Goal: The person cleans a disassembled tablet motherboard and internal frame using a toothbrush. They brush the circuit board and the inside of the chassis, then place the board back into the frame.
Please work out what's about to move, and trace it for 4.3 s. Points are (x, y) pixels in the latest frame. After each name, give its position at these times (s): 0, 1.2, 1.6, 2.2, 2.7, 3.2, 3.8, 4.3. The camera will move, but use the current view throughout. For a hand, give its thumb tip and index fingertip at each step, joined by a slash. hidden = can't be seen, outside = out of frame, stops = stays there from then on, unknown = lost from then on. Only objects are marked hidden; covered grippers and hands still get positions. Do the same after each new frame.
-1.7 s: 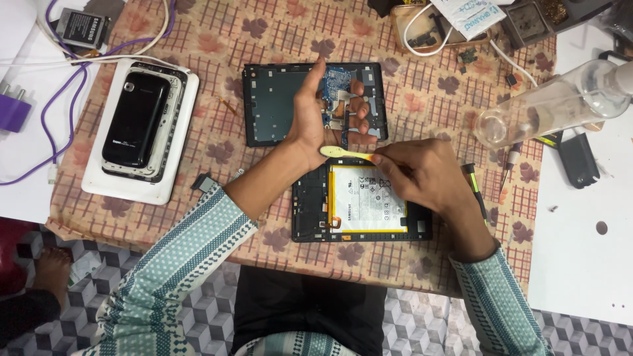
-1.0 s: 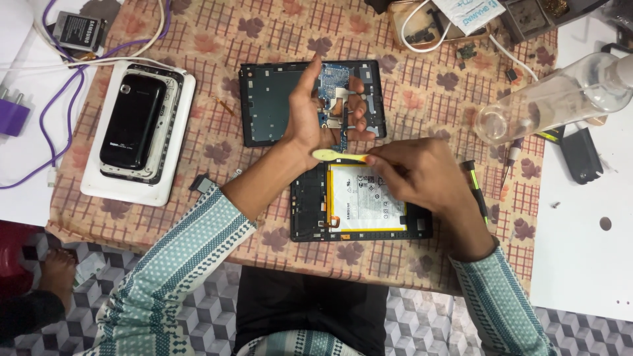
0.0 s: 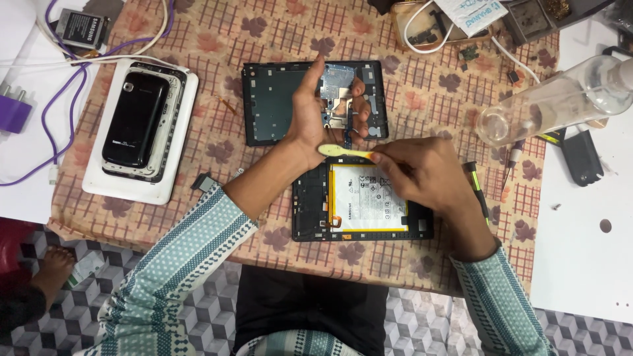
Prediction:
yellow and orange toothbrush: (368, 155) (371, 155) (376, 153) (381, 153) (385, 147) (387, 146) (383, 153) (385, 152)
left hand: (317, 55)/(355, 96) (319, 56)/(364, 95) (315, 54)/(366, 94) (313, 55)/(374, 88) stops
right hand: (380, 153)/(380, 158) (381, 152)/(382, 159) (389, 152)/(389, 158) (394, 152)/(394, 156) (397, 148)/(398, 152) (400, 148)/(400, 151) (395, 153)/(396, 155) (397, 153)/(398, 153)

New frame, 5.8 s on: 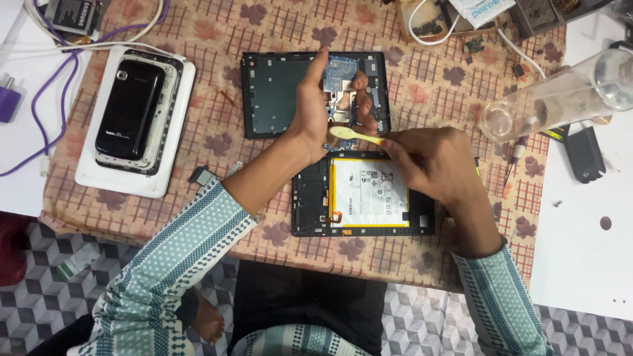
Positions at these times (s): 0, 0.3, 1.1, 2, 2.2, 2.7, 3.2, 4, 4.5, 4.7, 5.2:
yellow and orange toothbrush: (377, 140) (420, 152) (343, 201) (349, 203) (349, 204) (347, 206) (345, 209) (347, 202) stops
blue tablet motherboard: (341, 97) (342, 96) (346, 99) (347, 100) (348, 100) (350, 101) (351, 105) (344, 97) stops
left hand: (322, 46)/(358, 91) (321, 47)/(369, 87) (323, 48)/(367, 93) (327, 50)/(370, 93) (328, 51)/(370, 94) (331, 53)/(372, 97) (335, 53)/(374, 99) (323, 49)/(366, 92) stops
right hand: (388, 145)/(385, 148) (391, 158)/(407, 160) (353, 192)/(329, 151) (347, 181)/(338, 154) (348, 184)/(337, 159) (350, 184)/(336, 156) (352, 183)/(346, 160) (364, 191)/(341, 153) (364, 191)/(344, 154) (359, 186)/(342, 154) (359, 192)/(340, 152)

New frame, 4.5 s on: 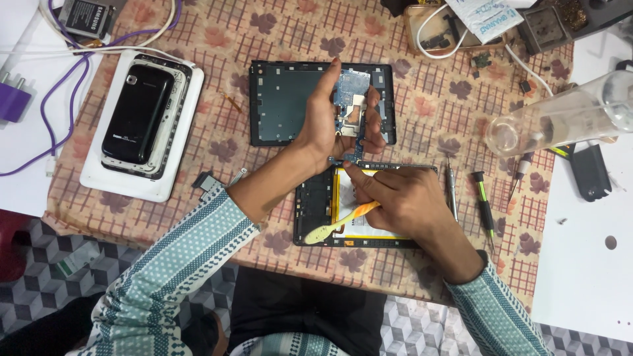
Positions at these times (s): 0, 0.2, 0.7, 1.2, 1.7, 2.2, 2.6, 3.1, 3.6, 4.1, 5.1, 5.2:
yellow and orange toothbrush: (352, 216) (352, 215) (349, 216) (359, 219) (370, 154) (377, 153) (360, 169) (366, 161) (367, 158) (364, 162) (375, 156) (374, 156)
blue tablet motherboard: (351, 110) (351, 110) (351, 110) (351, 108) (344, 102) (339, 98) (342, 101) (343, 100) (342, 101) (338, 99) stops
left hand: (331, 59)/(373, 105) (334, 60)/(374, 106) (333, 60)/(374, 105) (332, 57)/(373, 103) (324, 53)/(366, 95) (317, 48)/(361, 92) (323, 50)/(366, 95) (325, 52)/(368, 95) (323, 53)/(365, 95) (316, 50)/(365, 90) (310, 50)/(367, 85) (308, 50)/(366, 85)
right hand: (368, 204)/(350, 166) (364, 198)/(348, 166) (363, 204)/(345, 164) (352, 208)/(358, 182) (378, 154)/(390, 173) (382, 151)/(393, 166) (368, 161)/(382, 168) (377, 154)/(385, 161) (373, 157)/(385, 163) (373, 159)/(383, 165) (381, 152)/(392, 159) (381, 153)/(393, 160)

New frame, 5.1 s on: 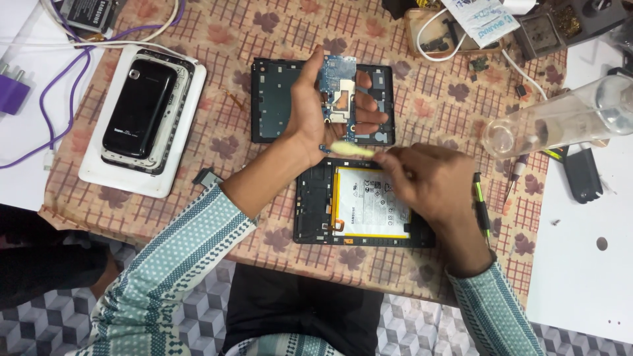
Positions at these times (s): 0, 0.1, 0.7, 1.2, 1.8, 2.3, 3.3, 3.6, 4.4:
yellow and orange toothbrush: (375, 155) (374, 156) (392, 137) (377, 157) (391, 142) (391, 138) (394, 138) (390, 141) (385, 143)
blue tablet motherboard: (338, 97) (338, 96) (346, 102) (345, 101) (346, 101) (346, 101) (352, 108) (357, 113) (362, 114)
left hand: (313, 49)/(368, 85) (311, 49)/(367, 85) (320, 50)/(372, 88) (323, 49)/(374, 94) (325, 49)/(377, 92) (318, 51)/(378, 80) (331, 58)/(383, 92) (343, 64)/(387, 101) (341, 62)/(381, 103)
right hand: (381, 151)/(392, 159) (381, 153)/(393, 160) (400, 139)/(409, 148) (382, 154)/(391, 163) (396, 140)/(406, 155) (399, 136)/(409, 146) (402, 137)/(411, 140) (398, 141)/(410, 141) (388, 145)/(398, 152)

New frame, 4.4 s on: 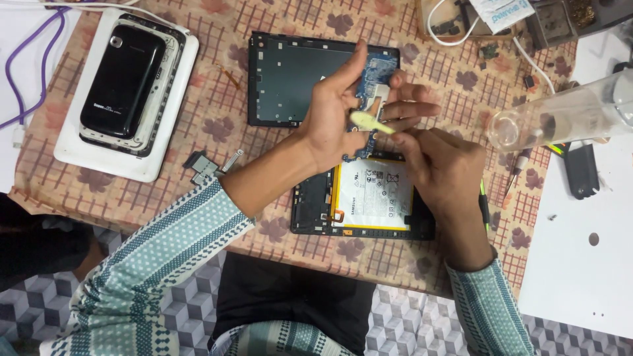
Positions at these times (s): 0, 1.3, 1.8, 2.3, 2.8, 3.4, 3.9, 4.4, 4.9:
yellow and orange toothbrush: (393, 133) (402, 128) (397, 124) (395, 126) (383, 134) (391, 127) (402, 120) (432, 120) (607, 242)
blue tablet motherboard: (373, 101) (367, 93) (351, 82) (354, 91) (366, 103) (372, 113) (375, 121) (351, 91) (261, 129)
left hand: (354, 43)/(394, 90) (341, 38)/(411, 77) (316, 26)/(380, 67) (319, 36)/(382, 75) (351, 49)/(413, 78) (365, 60)/(419, 78) (368, 62)/(424, 88) (344, 35)/(363, 75) (248, 113)/(258, 110)
right hand: (396, 135)/(405, 143) (406, 132)/(413, 152) (403, 129)/(404, 133) (395, 134)/(394, 142) (394, 138)/(397, 148) (393, 136)/(394, 143) (408, 127)/(410, 140) (429, 124)/(429, 139) (548, 198)/(537, 207)

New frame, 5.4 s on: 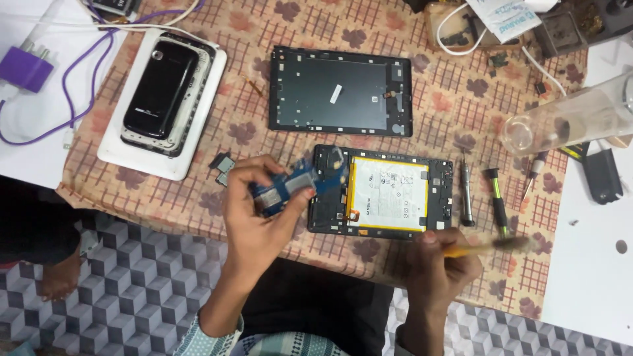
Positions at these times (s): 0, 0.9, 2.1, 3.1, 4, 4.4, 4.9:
yellow and orange toothbrush: (467, 250) (441, 246) (437, 251) (388, 219) (425, 218) (423, 215) (433, 219)
blue tablet motherboard: (297, 185) (323, 181) (330, 184) (307, 216) (335, 225) (336, 236) (324, 184)
left hand: (304, 187)/(266, 178) (305, 189)/(301, 176) (318, 188)/(311, 159) (297, 212)/(306, 201) (275, 195)/(305, 162) (323, 230)/(333, 209) (311, 189)/(307, 163)
right hand: (427, 232)/(423, 240) (408, 238)/(407, 245) (393, 237)/(403, 241) (348, 236)/(359, 203) (369, 226)/(384, 217) (368, 224)/(390, 201) (371, 225)/(394, 203)

